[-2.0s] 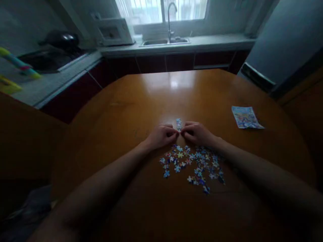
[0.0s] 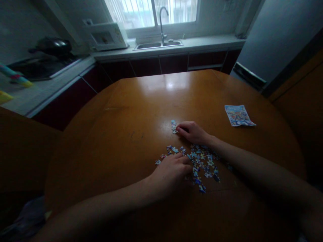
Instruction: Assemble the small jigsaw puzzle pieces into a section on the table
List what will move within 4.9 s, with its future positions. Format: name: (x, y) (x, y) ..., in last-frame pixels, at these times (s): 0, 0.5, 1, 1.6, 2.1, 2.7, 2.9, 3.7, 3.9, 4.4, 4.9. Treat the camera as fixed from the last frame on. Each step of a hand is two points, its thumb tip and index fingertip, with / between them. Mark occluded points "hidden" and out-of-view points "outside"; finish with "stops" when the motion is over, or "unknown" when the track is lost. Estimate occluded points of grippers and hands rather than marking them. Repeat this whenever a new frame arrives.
small pale multicolored jigsaw piece: (188, 176) (184, 171) (180, 165) (173, 130) (174, 130) (175, 131) (174, 131) (174, 132) stops
left hand: (193, 185)/(189, 177) (192, 181)/(193, 181) (189, 166)/(192, 170) (173, 130)/(172, 127) (173, 128)/(173, 124) (174, 132)/(173, 131) (173, 132)/(173, 130) (173, 133)/(173, 131) (169, 128)/(172, 129) (171, 133)/(175, 135) (172, 133)/(176, 135)

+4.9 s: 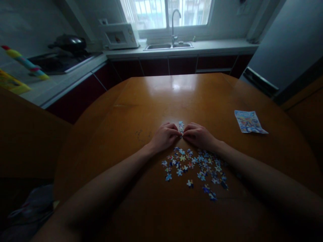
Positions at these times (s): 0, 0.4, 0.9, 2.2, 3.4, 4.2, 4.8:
right hand: (184, 137)/(184, 140) (184, 137)/(183, 140) (185, 138)/(184, 140) (191, 130)/(186, 134) (189, 134)/(186, 138) stops

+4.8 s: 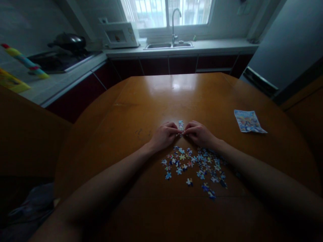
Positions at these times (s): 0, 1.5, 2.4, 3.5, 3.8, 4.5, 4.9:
left hand: (178, 133)/(183, 134) (177, 132)/(182, 133) (177, 132)/(182, 134) (176, 133)/(182, 136) (176, 133)/(182, 136) (162, 155)/(164, 158) (165, 156)/(168, 160)

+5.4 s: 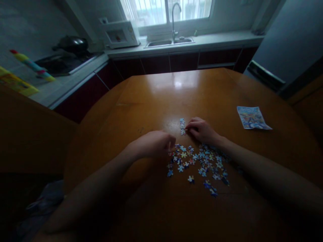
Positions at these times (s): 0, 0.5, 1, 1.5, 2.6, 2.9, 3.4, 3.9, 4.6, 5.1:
small light blue jigsaw piece: (170, 148) (182, 128) (183, 131) (183, 135) stops
left hand: (169, 151)/(171, 152) (181, 129)/(181, 128) (183, 131)/(183, 130) (179, 131)/(182, 131) (177, 131)/(183, 133) (177, 131)/(182, 131) (178, 133)/(183, 136) (178, 134)/(183, 137) (179, 134)/(185, 136) (184, 138)/(183, 136)
right hand: (190, 129)/(186, 132) (186, 131)/(185, 131) (186, 132)/(185, 135) (187, 136)/(185, 139) (186, 137)/(185, 141) (190, 131)/(185, 132) (191, 134)/(184, 138) (191, 135)/(185, 139) (189, 133)/(184, 136) (189, 126)/(186, 127)

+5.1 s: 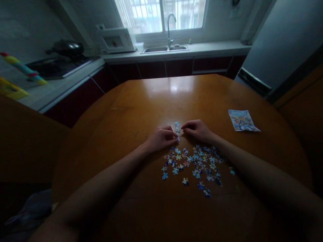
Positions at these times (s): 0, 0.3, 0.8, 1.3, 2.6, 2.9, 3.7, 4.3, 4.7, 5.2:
left hand: (179, 141)/(178, 139) (178, 142)/(175, 139) (177, 141)/(172, 142) (177, 138)/(173, 140) (175, 137)/(174, 138) (176, 139)/(174, 139) (175, 138)/(173, 139) (176, 138)/(174, 139) (176, 138)/(173, 139) (173, 131)/(171, 136)
right hand: (184, 130)/(181, 130) (183, 136)/(182, 137) (182, 140)/(185, 140) (181, 137)/(185, 139) (187, 122)/(187, 126) (183, 130)/(184, 132) (181, 137)/(183, 138) (181, 134)/(182, 136) (180, 137)/(182, 138) (185, 123)/(185, 128)

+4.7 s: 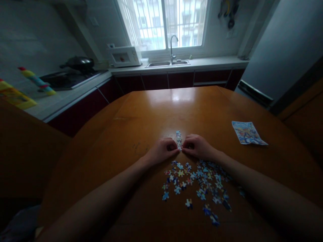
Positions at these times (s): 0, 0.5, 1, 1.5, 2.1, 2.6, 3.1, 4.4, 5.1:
left hand: (178, 151)/(176, 151) (175, 143)/(174, 149) (171, 144)/(174, 147) (171, 145)/(176, 147) stops
right hand: (183, 150)/(185, 151) (187, 134)/(188, 140) (195, 126)/(195, 130) stops

